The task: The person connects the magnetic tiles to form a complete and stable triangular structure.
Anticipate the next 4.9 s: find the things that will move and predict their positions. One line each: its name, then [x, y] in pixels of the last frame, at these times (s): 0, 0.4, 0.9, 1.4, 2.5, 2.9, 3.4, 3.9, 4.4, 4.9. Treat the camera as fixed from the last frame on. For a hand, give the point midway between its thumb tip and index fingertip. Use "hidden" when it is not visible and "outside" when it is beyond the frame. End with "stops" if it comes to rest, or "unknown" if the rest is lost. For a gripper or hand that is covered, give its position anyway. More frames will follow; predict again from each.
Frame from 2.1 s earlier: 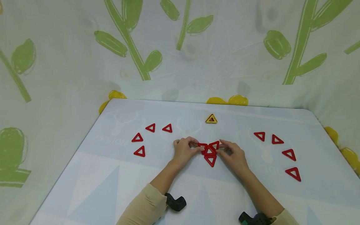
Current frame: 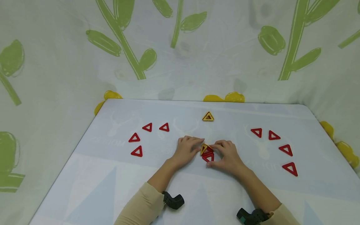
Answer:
red and yellow four-tile magnetic assembly: [207, 153] [208, 153] [209, 153] [208, 153] [206, 153] [207, 151] [207, 151] [207, 149] [207, 143] [208, 137]
left hand: [202, 145] [202, 150] [202, 153] [201, 153] [202, 155] [203, 154] [203, 154] [203, 153] [203, 145] [204, 138]
right hand: [207, 156] [209, 156] [214, 155] [216, 155] [211, 152] [209, 150] [209, 150] [209, 152] [210, 146] [210, 139]

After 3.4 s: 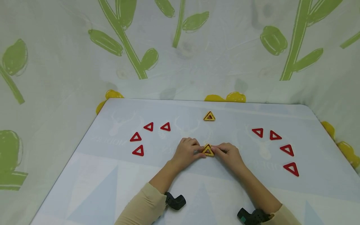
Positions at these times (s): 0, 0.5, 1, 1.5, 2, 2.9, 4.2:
red and yellow four-tile magnetic assembly: [208, 151] [208, 149] [208, 143] [209, 136] [210, 130] [211, 125] [211, 126]
left hand: [204, 154] [204, 152] [205, 145] [205, 138] [206, 131] [206, 127] [170, 125]
right hand: [210, 150] [211, 151] [211, 146] [212, 139] [213, 133] [214, 128] [251, 129]

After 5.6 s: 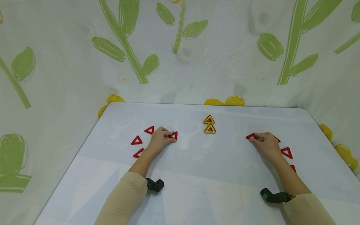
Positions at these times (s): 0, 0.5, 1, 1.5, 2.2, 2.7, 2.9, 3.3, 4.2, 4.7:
red triangular magnetic tile: [174, 136] [177, 139] [180, 141] [183, 143] [189, 147] [193, 149] [194, 149] [198, 151] [204, 153] [205, 153]
red triangular magnetic tile: [251, 137] [248, 141] [244, 144] [240, 147] [235, 150] [231, 152] [230, 152] [226, 154] [218, 154] [214, 154]
left hand: [173, 136] [176, 139] [179, 141] [183, 144] [188, 147] [192, 149] [193, 149] [197, 151] [203, 154] [204, 155]
right hand: [252, 137] [249, 141] [246, 144] [242, 146] [236, 150] [232, 151] [230, 152] [226, 154] [217, 155] [213, 155]

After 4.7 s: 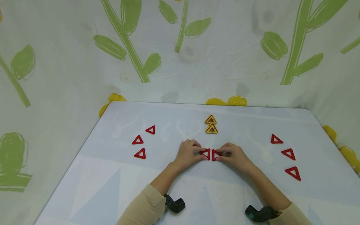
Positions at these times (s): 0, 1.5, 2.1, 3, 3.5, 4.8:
red triangular magnetic tile: [276, 140] [276, 140] [276, 140] [276, 140] [275, 140] [254, 144]
right hand: [215, 156] [228, 152] [253, 143] [277, 141] [277, 142] [255, 146]

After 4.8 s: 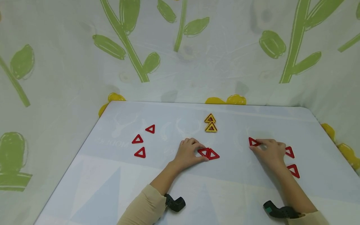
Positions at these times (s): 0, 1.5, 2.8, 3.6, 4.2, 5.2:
red triangular magnetic tile: [254, 142] [226, 151] [219, 152] [216, 150] stops
right hand: [255, 144] [226, 154] [219, 154] [234, 152] [261, 155] [293, 171]

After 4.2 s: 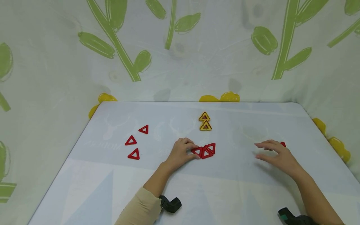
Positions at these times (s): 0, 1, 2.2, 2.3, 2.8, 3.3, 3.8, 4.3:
red triangular magnetic tile: hidden [286, 164] [282, 162] [281, 162] [272, 162] [260, 163] [247, 164] [241, 165]
right hand: [256, 152] [287, 166] [285, 164] [284, 164] [275, 165] [262, 165] [249, 165] [243, 167]

